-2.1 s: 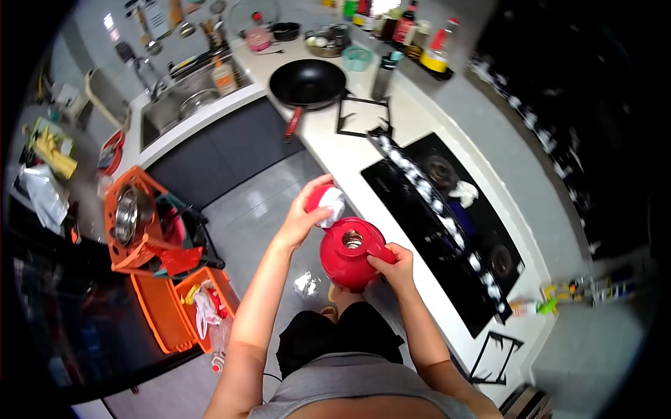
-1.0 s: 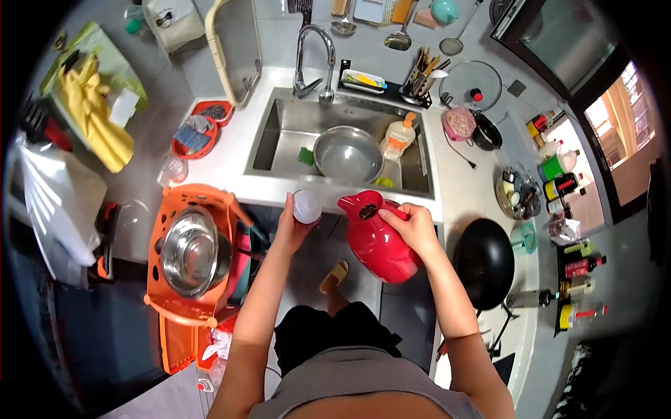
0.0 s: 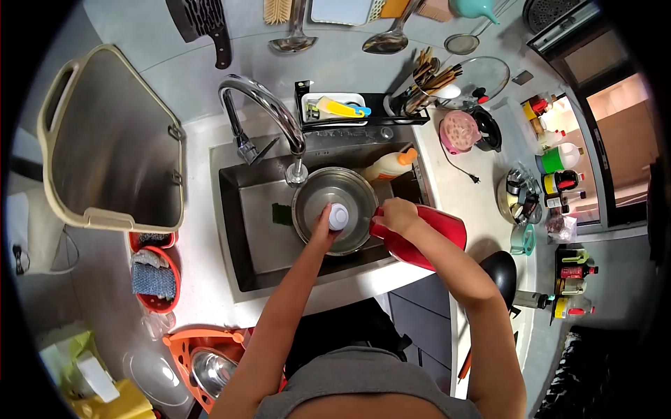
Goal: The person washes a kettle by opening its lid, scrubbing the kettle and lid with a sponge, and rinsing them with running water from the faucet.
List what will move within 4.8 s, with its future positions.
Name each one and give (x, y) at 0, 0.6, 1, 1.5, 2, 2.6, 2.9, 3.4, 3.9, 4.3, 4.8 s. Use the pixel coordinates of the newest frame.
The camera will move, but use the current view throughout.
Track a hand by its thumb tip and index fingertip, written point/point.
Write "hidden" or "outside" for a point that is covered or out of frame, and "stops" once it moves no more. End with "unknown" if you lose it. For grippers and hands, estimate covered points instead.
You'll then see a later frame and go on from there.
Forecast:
red kettle: (425, 237) (433, 219) (442, 211) (441, 207) (438, 220) (466, 217) (474, 208) stops
red and white kettle lid: (337, 217) (332, 215) (329, 221) (332, 223) (364, 201) (412, 194) (425, 197) (415, 211) (331, 219) (314, 200) (302, 198)
left hand: (327, 204)/(335, 207) (322, 202)/(330, 204) (318, 210)/(326, 210) (320, 210)/(329, 210) (352, 190)/(360, 191) (407, 183)/(410, 183) (422, 184)/(424, 185) (416, 206)/(410, 200) (295, 208)/(288, 193) (277, 149)/(276, 147) (306, 198)/(301, 191)
right hand: (375, 219)/(386, 215) (373, 213)/(379, 208) (380, 208)/(382, 204) (378, 211)/(381, 207) (449, 209)/(456, 209) (492, 238)/(494, 240) (505, 221)/(501, 225) (487, 237)/(486, 232) (340, 211)/(333, 208) (322, 195)/(319, 192) (312, 187)/(302, 187)

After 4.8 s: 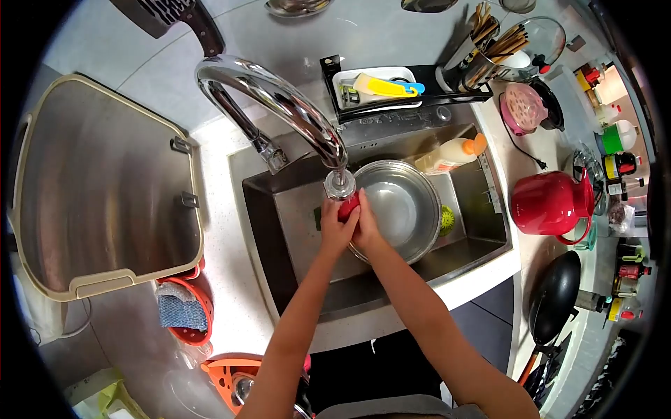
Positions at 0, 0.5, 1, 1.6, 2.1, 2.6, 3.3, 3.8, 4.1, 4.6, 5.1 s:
red and white kettle lid: (348, 206) (352, 212) (356, 219) (358, 211) (372, 214) (513, 153) (484, 121) (434, 190) (400, 223) (370, 229) (374, 231)
green sponge: (318, 218) (318, 218) (318, 218) (328, 221) (328, 218) (455, 171) (465, 164) (452, 203) (400, 207) (359, 227) (304, 165)
left hand: (354, 208)/(347, 199) (353, 198)/(351, 194) (345, 198)/(351, 198) (325, 219)/(319, 209) (334, 220)/(329, 214) (451, 161)/(454, 159) (461, 151)/(466, 151) (449, 209)/(457, 196) (401, 222)/(406, 205) (364, 237)/(355, 219) (288, 152)/(302, 152)
right hand: (360, 191)/(347, 191) (363, 190)/(354, 190) (367, 201)/(352, 205) (375, 196)/(357, 199) (384, 201)/(374, 202) (502, 146)/(523, 144) (478, 122)/(488, 110) (455, 189)/(439, 181) (416, 205)/(398, 203) (382, 211)/(368, 212) (396, 211)/(377, 210)

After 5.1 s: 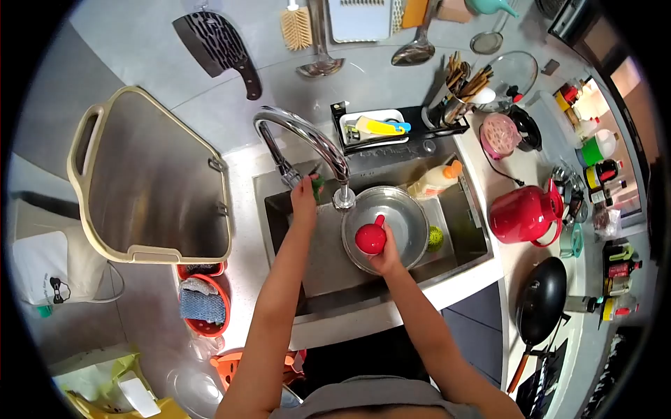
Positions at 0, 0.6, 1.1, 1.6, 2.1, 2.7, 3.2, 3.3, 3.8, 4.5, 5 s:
red and white kettle lid: (370, 238) (382, 253) (389, 255) (386, 256) (404, 248) (399, 247) (392, 249) (393, 252) (394, 255) (396, 258) (401, 246)
green sponge: (317, 186) (387, 238) (391, 227) (392, 229) (401, 234) (407, 236) (385, 238) (387, 240) (392, 241) (400, 241) (396, 230)
left hand: (306, 176)/(316, 176) (383, 244)/(389, 231) (395, 236)/(389, 226) (402, 228)/(393, 225) (404, 245)/(395, 224) (404, 245)/(404, 234) (376, 236)/(384, 231) (378, 237)/(388, 233) (406, 251)/(413, 243) (398, 246)/(402, 233) (398, 236)/(397, 223)
right hand: (387, 222)/(373, 222) (395, 240)/(379, 238) (404, 241)/(393, 235) (401, 237)/(384, 238) (414, 232)/(398, 232) (413, 230)/(394, 231) (400, 240)/(391, 233) (403, 239)/(392, 232) (406, 235)/(391, 231) (407, 238)/(394, 232) (413, 237)/(404, 228)

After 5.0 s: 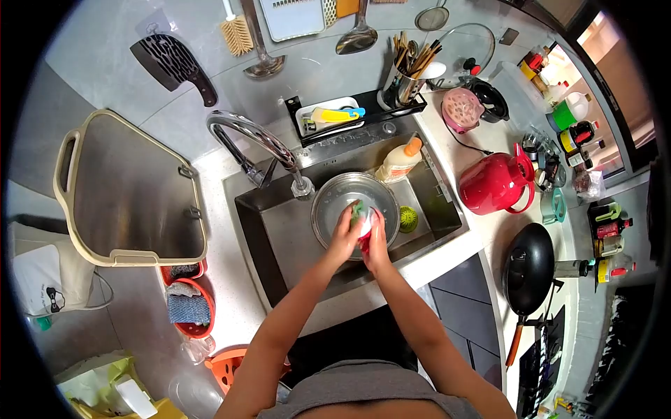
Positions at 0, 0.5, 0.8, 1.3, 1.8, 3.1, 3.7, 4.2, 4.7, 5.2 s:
red and white kettle lid: (365, 226) (357, 216) (361, 217) (365, 232) (357, 248) (372, 224) (371, 236) (367, 239) (371, 241) (362, 241)
green sponge: (356, 211) (341, 206) (344, 212) (361, 218) hidden (365, 217) (368, 218) (360, 224) (365, 225) (350, 222)
left hand: (358, 216)/(357, 204) (338, 210)/(349, 210) (345, 215)/(350, 203) (367, 225)/(366, 214) (357, 201)/(357, 224) (363, 222)/(363, 209) (369, 222)/(370, 215) (362, 222)/(364, 222) (359, 218)/(365, 224) (343, 209)/(349, 213)
right hand: (374, 216)/(366, 209) (369, 225)/(366, 217) (370, 228)/(373, 199) (374, 219)/(363, 216) (369, 218)/(354, 221) (389, 216)/(373, 212) (379, 215)/(369, 214) (381, 220)/(368, 225) (388, 226)/(384, 225) (374, 228)/(365, 220)

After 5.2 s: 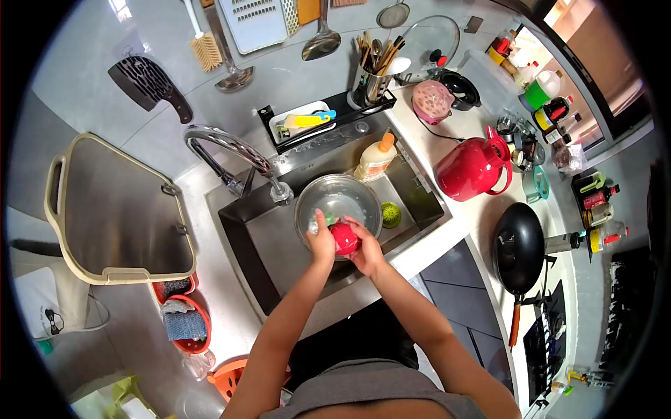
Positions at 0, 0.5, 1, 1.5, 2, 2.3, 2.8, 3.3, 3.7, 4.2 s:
red and white kettle lid: (344, 238) (370, 239) (393, 218) (417, 213) (439, 208) (437, 207) (428, 201) (412, 208) (413, 217) (406, 223)
green sponge: (330, 221) (358, 222) (381, 202) (442, 208) (437, 209) (425, 195) (420, 191) (404, 188) (398, 196) (398, 200)
left hand: (322, 209)/(329, 213) (363, 220)/(366, 218) (375, 204)/(385, 203) (440, 213)/(443, 202) (442, 203)/(440, 193) (426, 194)/(425, 194) (419, 188)/(412, 186) (404, 188)/(409, 185) (397, 203)/(401, 204) (395, 207)/(392, 204)
right hand: (355, 224)/(345, 218) (373, 218)/(366, 217) (404, 202)/(395, 201) (425, 191)/(409, 197) (443, 192)/(431, 192) (445, 195)/(432, 195) (431, 191)/(424, 190) (428, 194)/(411, 197) (422, 196)/(409, 197) (414, 202)/(399, 203)

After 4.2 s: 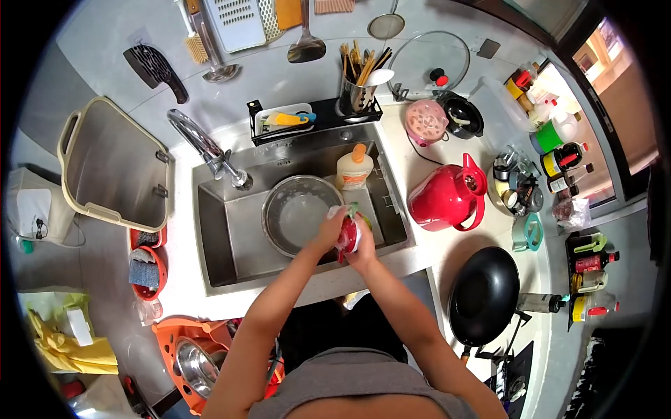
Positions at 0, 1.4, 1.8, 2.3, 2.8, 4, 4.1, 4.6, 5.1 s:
red and white kettle lid: (347, 236) (371, 222) (365, 231) (368, 229) (371, 233) (388, 241) (387, 241) (384, 242) (380, 243)
green sponge: (351, 212) (362, 225) (357, 213) (359, 213) (361, 217) (385, 241) (392, 236) (394, 238) (389, 230)
left hand: (346, 217)/(346, 214) (377, 223)/(378, 220) (369, 209)/(366, 210) (363, 210)/(365, 216) (371, 217)/(372, 213) (394, 248)/(397, 226) (394, 244)/(398, 227) (389, 239)/(399, 228) (382, 231)/(390, 221)
right hand: (360, 216)/(346, 214) (384, 217)/(377, 212) (383, 216)/(365, 214) (384, 214)/(372, 213) (389, 216)/(370, 216) (394, 218)/(380, 219) (390, 221)/(376, 221) (387, 220)/(372, 216) (390, 220)/(378, 216)

